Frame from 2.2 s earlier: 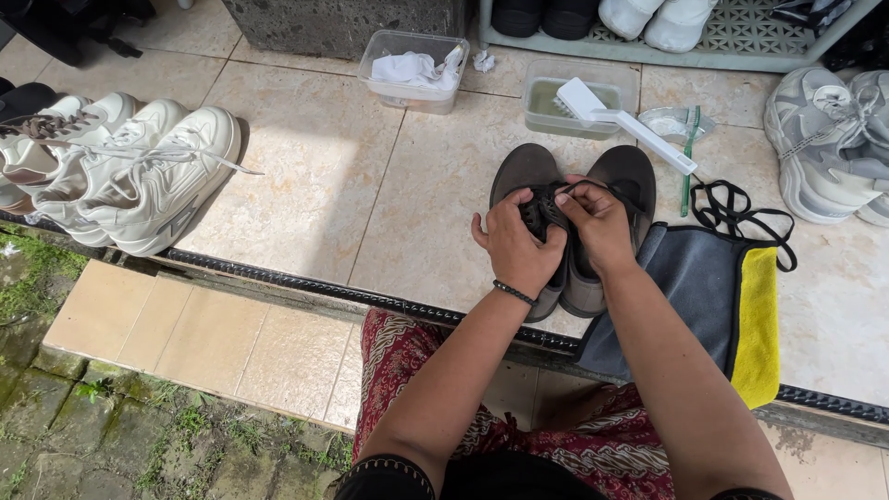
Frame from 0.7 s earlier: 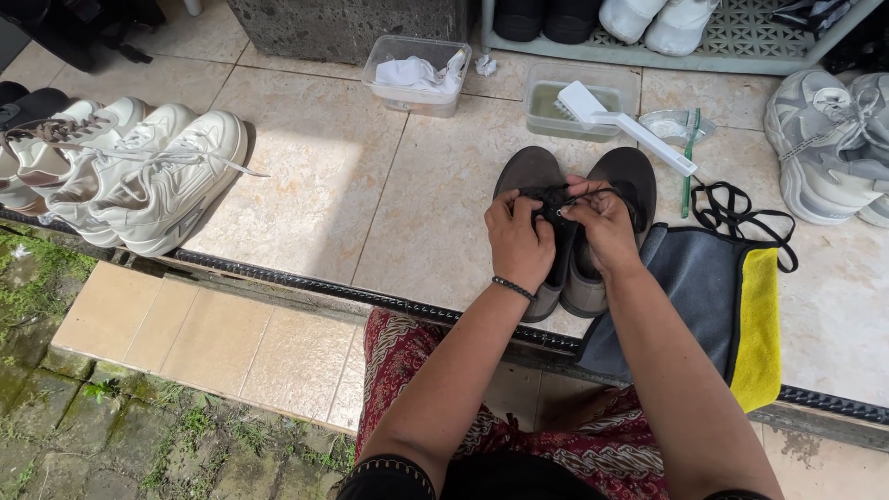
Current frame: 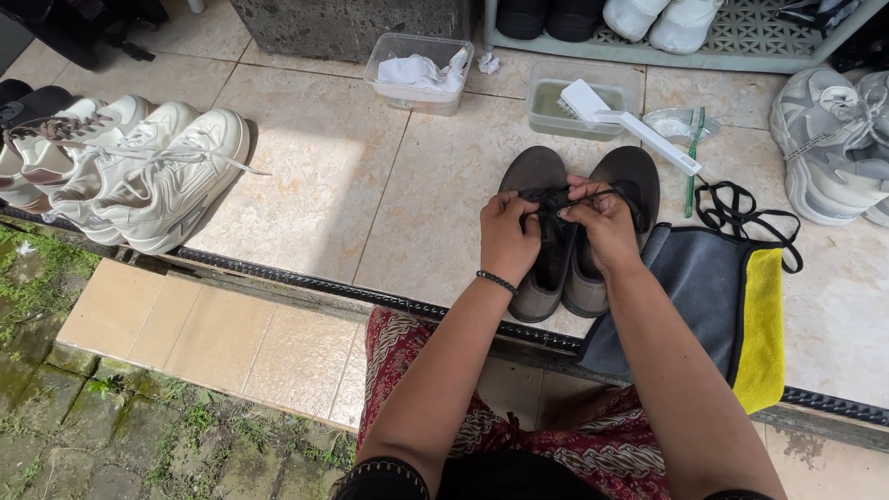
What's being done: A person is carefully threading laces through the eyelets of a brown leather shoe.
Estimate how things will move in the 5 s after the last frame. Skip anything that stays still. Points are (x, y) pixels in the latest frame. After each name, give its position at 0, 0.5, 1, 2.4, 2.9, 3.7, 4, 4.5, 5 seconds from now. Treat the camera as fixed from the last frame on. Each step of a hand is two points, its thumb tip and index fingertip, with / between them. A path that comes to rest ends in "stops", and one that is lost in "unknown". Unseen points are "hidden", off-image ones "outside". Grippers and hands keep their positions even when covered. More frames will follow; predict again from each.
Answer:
left hand: (528, 215)/(534, 211) (529, 205)/(534, 205) (533, 217)/(531, 204) (516, 202)/(524, 203) (520, 212)/(519, 202) (504, 204)/(515, 199) (523, 212)/(522, 201) (506, 202)/(515, 205) (524, 211)/(521, 205)
right hand: (561, 213)/(570, 197) (561, 213)/(570, 200) (559, 214)/(567, 202) (591, 204)/(579, 189) (602, 178)/(587, 180) (561, 207)/(570, 199) stops

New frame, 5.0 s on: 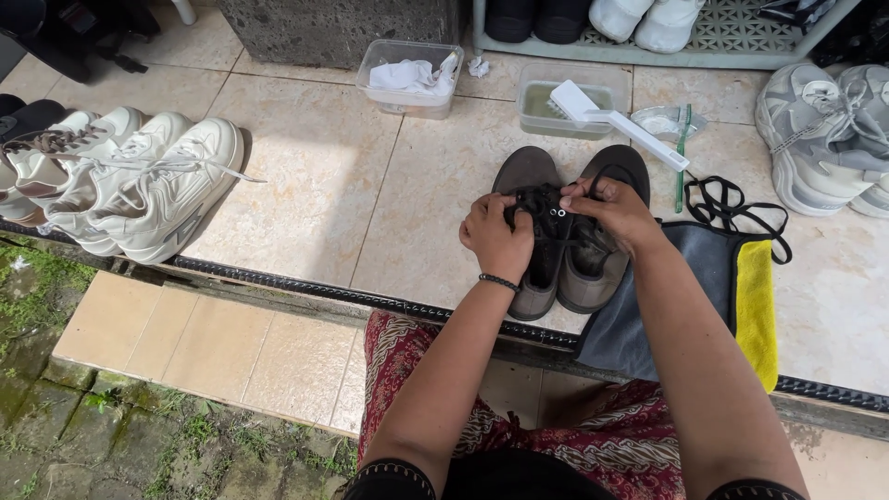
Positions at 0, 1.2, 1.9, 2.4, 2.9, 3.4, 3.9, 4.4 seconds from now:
left hand: (517, 209)/(514, 204) (501, 198)/(508, 207) (524, 217)/(517, 208) (489, 201)/(497, 201) (518, 203)/(517, 207) (487, 200)/(500, 197) (533, 208)/(534, 202) (541, 231)/(528, 196)
right hand: (559, 203)/(565, 198) (560, 202)/(564, 200) (559, 204)/(567, 200) (559, 203)/(567, 200) (559, 204)/(566, 199) (558, 204)/(566, 200) (556, 204)/(562, 197) (549, 198)/(543, 189)

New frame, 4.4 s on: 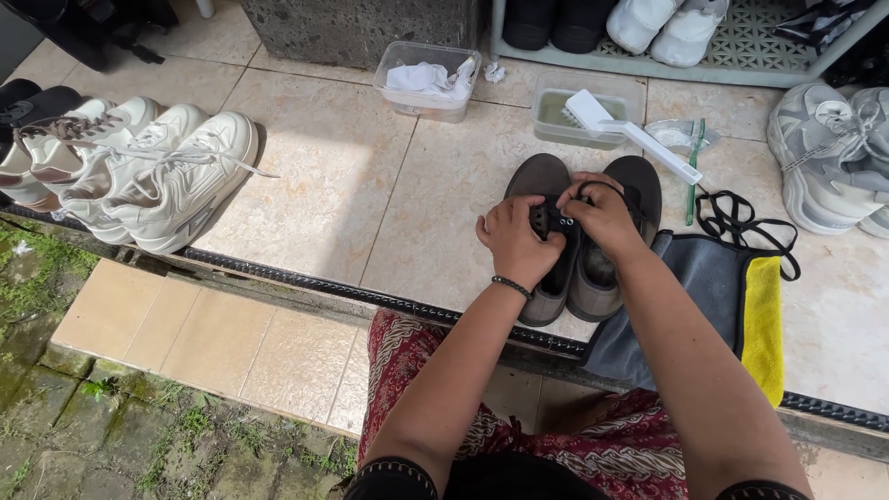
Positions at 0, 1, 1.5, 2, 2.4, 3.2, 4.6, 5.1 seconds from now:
left hand: (552, 238)/(541, 202) (532, 210)/(538, 197) (518, 211)/(530, 198) (532, 202)/(539, 196) (537, 202)/(540, 200) (537, 202)/(531, 204) (539, 247)/(537, 236) (585, 254)/(582, 251)
right hand: (563, 204)/(556, 196) (567, 235)/(566, 235) (648, 166)/(637, 226) (577, 220)/(577, 215) (586, 222)/(584, 222) (588, 215)/(589, 218) (574, 184)/(573, 190) (563, 201)/(563, 202)

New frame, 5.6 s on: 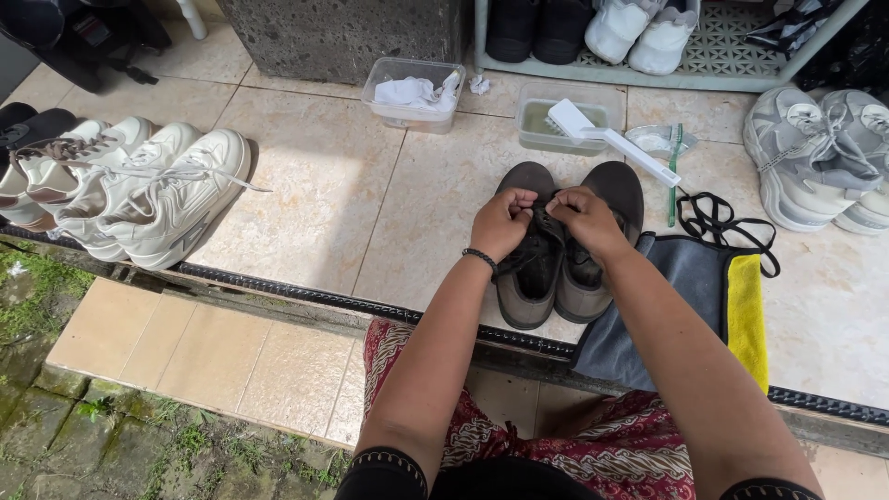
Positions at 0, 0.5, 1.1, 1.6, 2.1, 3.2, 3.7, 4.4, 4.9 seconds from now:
left hand: (530, 211)/(535, 198) (516, 211)/(515, 196) (514, 214)/(527, 199) (516, 216)/(526, 200) (517, 215)/(526, 200) (530, 223)/(538, 193) (520, 219)/(527, 195) stops
right hand: (547, 200)/(546, 203) (564, 192)/(557, 195) (547, 208)/(548, 210) (555, 200)/(553, 203) (585, 187)/(576, 194) (550, 203)/(547, 199) (552, 200)/(550, 199) (563, 196)/(565, 201) (554, 198)/(563, 207)

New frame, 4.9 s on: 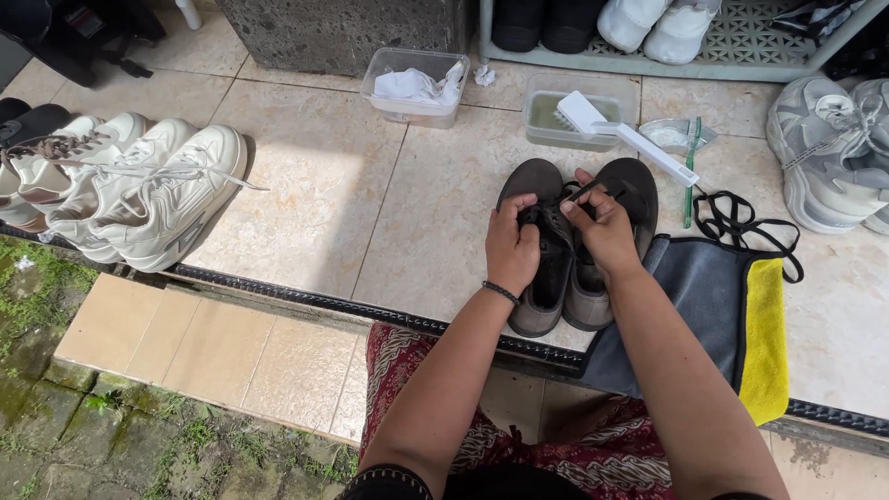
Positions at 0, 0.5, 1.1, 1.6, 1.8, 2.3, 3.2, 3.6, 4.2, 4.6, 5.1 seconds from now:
left hand: (528, 224)/(533, 198) (526, 228)/(529, 198) (526, 229)/(526, 199) (520, 227)/(525, 204) (519, 227)/(526, 204) (529, 213)/(529, 205) (508, 201)/(514, 188) (528, 221)/(531, 214) (525, 209)/(531, 207) (528, 221)/(540, 197) (532, 217)/(534, 207)
right hand: (563, 200)/(572, 210) (571, 197)/(572, 207) (560, 204)/(563, 200) (533, 235)/(549, 182) (555, 227)/(569, 191) (558, 226)/(568, 212) (556, 229)/(565, 215) (561, 218)/(565, 214) (596, 182)/(593, 185) (539, 211)/(534, 194) (554, 192)/(553, 184)

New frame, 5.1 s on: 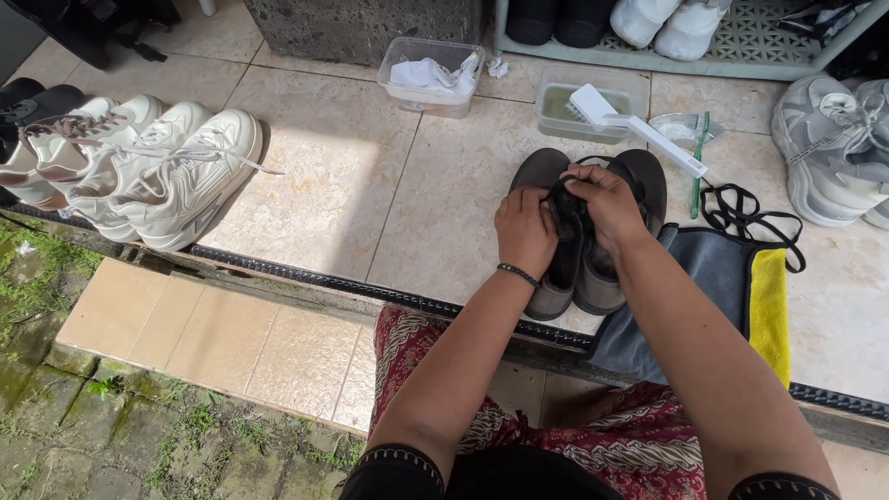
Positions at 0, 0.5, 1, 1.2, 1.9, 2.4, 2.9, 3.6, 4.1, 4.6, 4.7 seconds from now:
left hand: (544, 204)/(547, 194) (536, 200)/(537, 199) (545, 200)/(549, 197) (539, 202)/(542, 191) (544, 202)/(548, 198) (545, 205)/(555, 200) (541, 205)/(551, 198) (537, 210)/(541, 202) (515, 188)/(520, 189) (507, 193)/(513, 168) (514, 186)/(539, 160)
right hand: (566, 180)/(565, 173) (595, 199)/(591, 182) (552, 211)/(549, 195) (553, 194)/(556, 190) (574, 185)/(572, 167) (583, 203)/(562, 178) (566, 200)/(556, 187) (613, 187)/(603, 176) (596, 202)/(586, 195) stops

